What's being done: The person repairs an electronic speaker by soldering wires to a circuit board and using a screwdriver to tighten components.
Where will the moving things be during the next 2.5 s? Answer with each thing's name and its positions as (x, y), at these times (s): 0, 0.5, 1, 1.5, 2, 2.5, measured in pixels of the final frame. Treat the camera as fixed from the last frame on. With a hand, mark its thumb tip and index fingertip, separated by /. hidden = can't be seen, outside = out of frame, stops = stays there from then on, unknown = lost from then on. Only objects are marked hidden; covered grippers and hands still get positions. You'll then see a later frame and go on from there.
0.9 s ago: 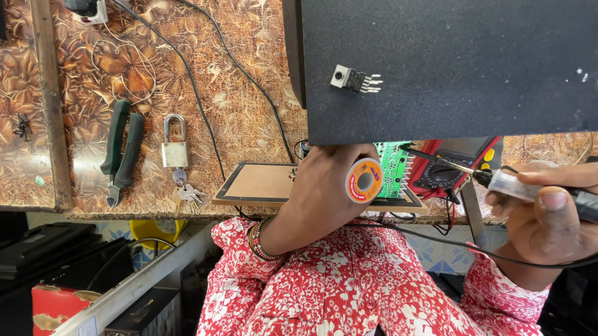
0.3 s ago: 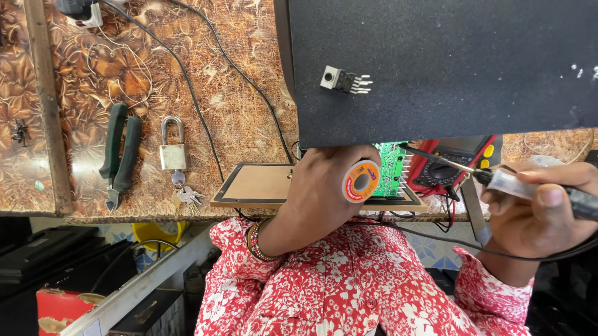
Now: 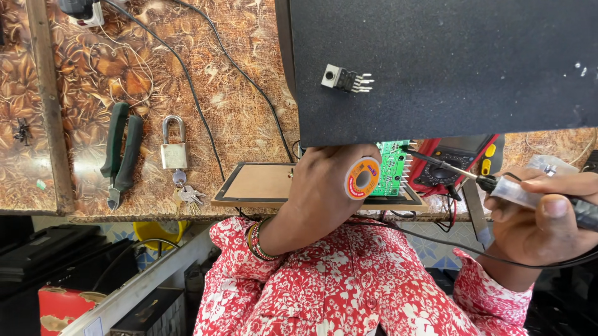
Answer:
soldering iron with black handle: (516, 193) (509, 191) (508, 191) (502, 198) (494, 207) (526, 241)
right hand: (550, 197)/(532, 185) (538, 194)/(523, 183) (542, 195)/(526, 184) (533, 205)/(519, 193) (527, 221)/(512, 202) (569, 271)/(568, 232)

